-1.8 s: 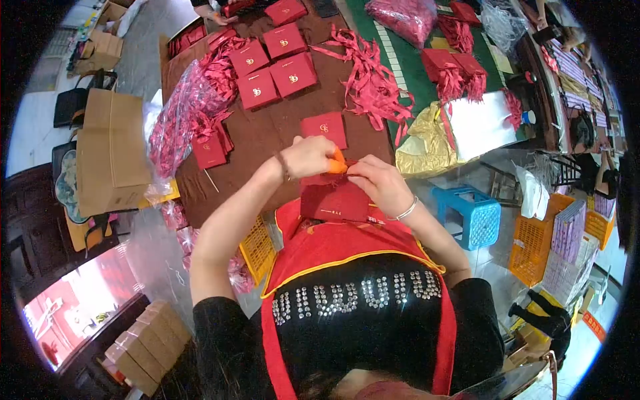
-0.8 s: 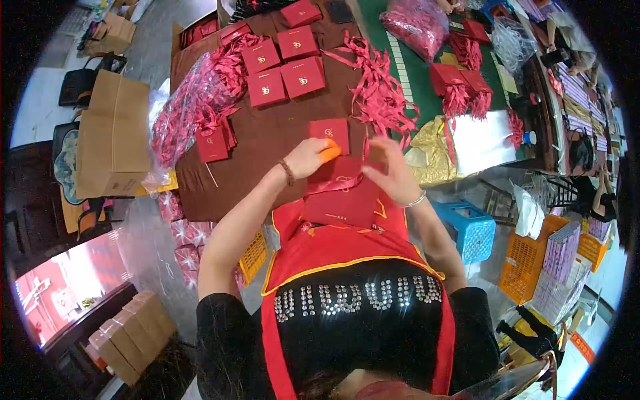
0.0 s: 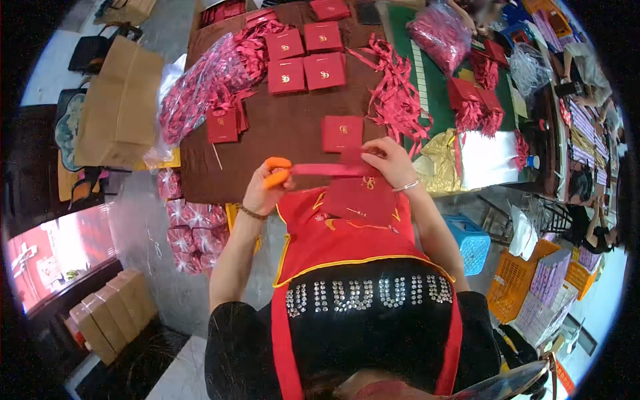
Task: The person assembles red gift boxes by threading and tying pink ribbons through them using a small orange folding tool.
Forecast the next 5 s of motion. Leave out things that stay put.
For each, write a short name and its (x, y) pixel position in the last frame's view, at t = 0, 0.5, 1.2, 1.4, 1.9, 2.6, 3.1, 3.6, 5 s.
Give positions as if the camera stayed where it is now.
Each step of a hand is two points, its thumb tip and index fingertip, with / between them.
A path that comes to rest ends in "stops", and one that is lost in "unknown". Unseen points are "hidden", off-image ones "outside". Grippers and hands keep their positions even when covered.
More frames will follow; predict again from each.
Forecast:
pink ribbon: (328, 170) (331, 174) (359, 188) (361, 189) (363, 189) (368, 187) (357, 193) (345, 193) (351, 198)
left hand: (281, 173)/(286, 155) (281, 171)/(292, 157) (339, 172)/(341, 155) (338, 175)/(336, 163) (343, 172)/(338, 168) (350, 167)/(348, 164) (347, 168)/(348, 158) (347, 164)/(347, 165) (382, 137)/(387, 134)
right hand: (364, 158)/(365, 151) (365, 162)/(364, 150) (375, 165)/(373, 160) (372, 165)/(370, 158) (366, 164)/(364, 158) (363, 165)/(361, 157) (364, 175)/(364, 165) (359, 178)/(362, 169) (363, 209)/(354, 188)

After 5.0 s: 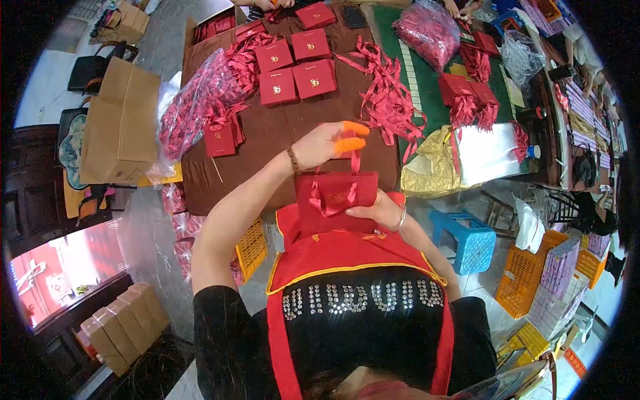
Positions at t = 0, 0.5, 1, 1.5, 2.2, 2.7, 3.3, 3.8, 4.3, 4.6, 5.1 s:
red paper gift bag with gold logo: (336, 202) (339, 205) (365, 189) (392, 202) (414, 237) (383, 220) (333, 214) (335, 216) (332, 209) (333, 209) (348, 209)
pink ribbon: (334, 203) (349, 140) (378, 142) (395, 162) hidden hidden (322, 168) hidden hidden hidden (330, 165)
pink ribbon: hidden hidden hidden hidden (402, 145) (399, 121) (288, 125) (292, 175) (324, 174) (328, 174) (284, 188)
left hand: (360, 141)/(367, 137) (333, 109)/(340, 97) (358, 142)/(356, 135) (369, 150)/(370, 143) (399, 157)/(401, 156) (391, 121)/(391, 117) (281, 107)/(290, 102) (297, 171)/(306, 156) (323, 174)/(324, 169) (328, 171)/(329, 166) (337, 188)/(338, 181)
right hand: (349, 213)/(339, 193) (350, 216)/(341, 193) (385, 155)/(365, 153) (405, 189)/(409, 181) (422, 232)/(421, 228) (397, 213)/(397, 209) (347, 192)/(349, 184) (354, 198)/(355, 186) (350, 192)/(351, 175) (359, 186)/(357, 180) (364, 187)/(363, 181)

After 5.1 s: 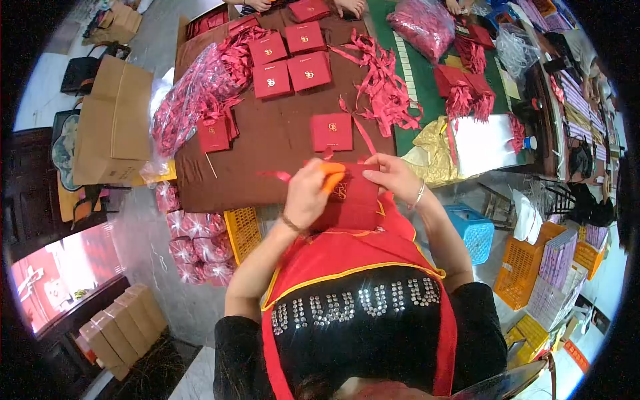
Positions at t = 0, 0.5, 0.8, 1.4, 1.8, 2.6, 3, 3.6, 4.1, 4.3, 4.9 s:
red paper gift bag with gold logo: (348, 198) (353, 202) (358, 201) (367, 196) (358, 199) (333, 204) (351, 201) (352, 195) (362, 198) (367, 200) (363, 196)
pink ribbon: (328, 153) (328, 157) (331, 155) (341, 150) (332, 151) hidden hidden hidden hidden hidden hidden
pink ribbon: (281, 176) (349, 172) (356, 172) (369, 170) (363, 167) (331, 186) (360, 176) (342, 183) (360, 184) (361, 187) (330, 173)
left hand: (336, 175)/(337, 168) (341, 182)/(343, 174) (351, 179)/(351, 174) (362, 181)/(363, 170) (355, 180)/(355, 173) (345, 167)/(343, 167) (368, 162)/(361, 163) (333, 150)/(338, 156) (350, 152)/(348, 162) (352, 160)/(360, 153) (288, 171)/(288, 161)
right hand: (364, 174)/(363, 168) (366, 173)/(362, 170) (368, 177)/(365, 169) (373, 175)/(373, 165) (369, 177)/(367, 168) (356, 182)/(354, 173) (375, 180)/(376, 166) (374, 184)/(379, 157) (380, 137)/(375, 136) (371, 162)/(374, 155) (372, 166)/(372, 161)

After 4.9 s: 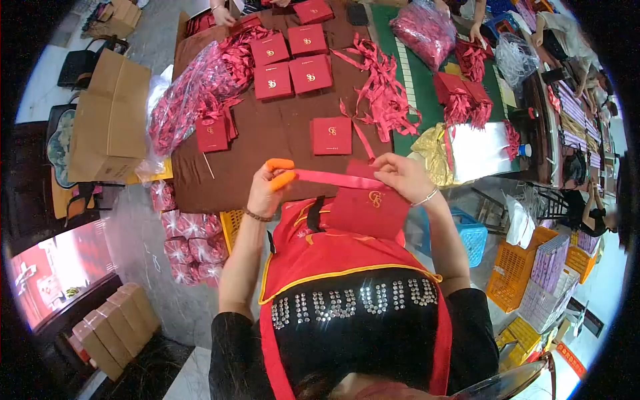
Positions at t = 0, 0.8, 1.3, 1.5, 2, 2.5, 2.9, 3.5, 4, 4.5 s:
red paper gift bag with gold logo: (368, 203) (374, 196) (389, 192) (372, 193) (364, 207) (398, 211) (390, 207) (376, 195) (406, 198) (374, 204)
pink ribbon: (335, 179) (357, 183) (378, 179) (362, 181) (353, 192) (394, 201) (385, 200) (361, 185) (404, 194) (373, 202)
left hand: (294, 177)/(294, 166) (344, 166)/(347, 154) (367, 172)/(367, 161) (352, 171)/(354, 163) (347, 175)/(347, 170) (375, 186)/(370, 163) (367, 183)/(365, 163) (348, 166)/(341, 141) (386, 176)/(379, 150) (349, 178)/(352, 154)
right hand: (378, 175)/(377, 169) (383, 171)/(378, 167) (398, 166)/(391, 163) (379, 167)/(373, 163) (373, 185)/(366, 179) (404, 184)/(395, 179) (391, 179)/(383, 175) (385, 170)/(377, 164) (406, 171)/(399, 167) (373, 178)/(366, 171)

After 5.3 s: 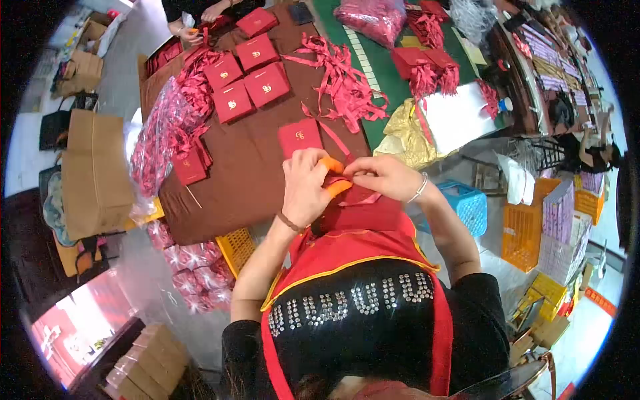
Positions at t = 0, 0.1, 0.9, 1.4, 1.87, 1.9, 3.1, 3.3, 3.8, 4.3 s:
red paper gift bag with gold logo: (362, 205) (360, 206) (311, 207) (350, 198) (331, 209) (329, 209) (330, 221) (322, 218) (318, 202) (323, 190)
pink ribbon: hidden hidden hidden hidden hidden hidden (332, 196) (328, 172) (321, 170) hidden
pink ribbon: (360, 201) (358, 201) (283, 199) (319, 191) (310, 201) (310, 201) (331, 228) (324, 202) (323, 173) hidden
left hand: (342, 181)/(335, 164) (341, 185)/(332, 170) (298, 173)/(304, 172) (326, 167)/(330, 171) (318, 152)/(320, 154) (318, 152)/(320, 156) (367, 179)/(367, 170) (351, 136)/(359, 125) (268, 148)/(272, 133) (298, 210)/(293, 184)
right hand: (357, 179)/(348, 173) (353, 180)/(345, 173) (308, 184)/(306, 175) (331, 179)/(341, 165) (319, 188)/(324, 177) (318, 188)/(323, 177) (349, 235)/(342, 217) (334, 232)/(329, 211) (329, 206)/(324, 182) (331, 158)/(329, 151)

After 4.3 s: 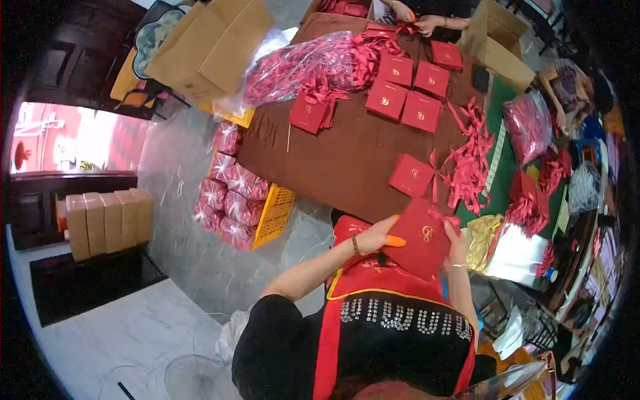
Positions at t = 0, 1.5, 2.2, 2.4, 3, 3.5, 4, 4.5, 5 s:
red paper gift bag with gold logo: (420, 240) (307, 111) stops
red paper gift bag with gold logo: (411, 175) (416, 175) (424, 270) (429, 274) (446, 262) (436, 239) (434, 249) (432, 255) (410, 241)
pink ribbon: (435, 183) (435, 183) (432, 183) (431, 187) (435, 200) (422, 187) (410, 204) (399, 194) (386, 183)
left hand: (405, 244)/(412, 221) (401, 177)/(395, 166) (436, 206)/(442, 207) (433, 220)/(438, 218) (456, 187)/(459, 189) (435, 188)/(437, 187) (424, 204)/(427, 201) (427, 209)/(429, 205) (419, 218)/(420, 216)
right hand: (446, 225)/(445, 216) (441, 200)/(439, 198) (426, 262)/(424, 262) (429, 267)/(427, 265) (452, 241)/(456, 223) (451, 217)/(452, 211) (454, 249)/(463, 233) (461, 256)/(460, 245) (441, 238)/(438, 231)

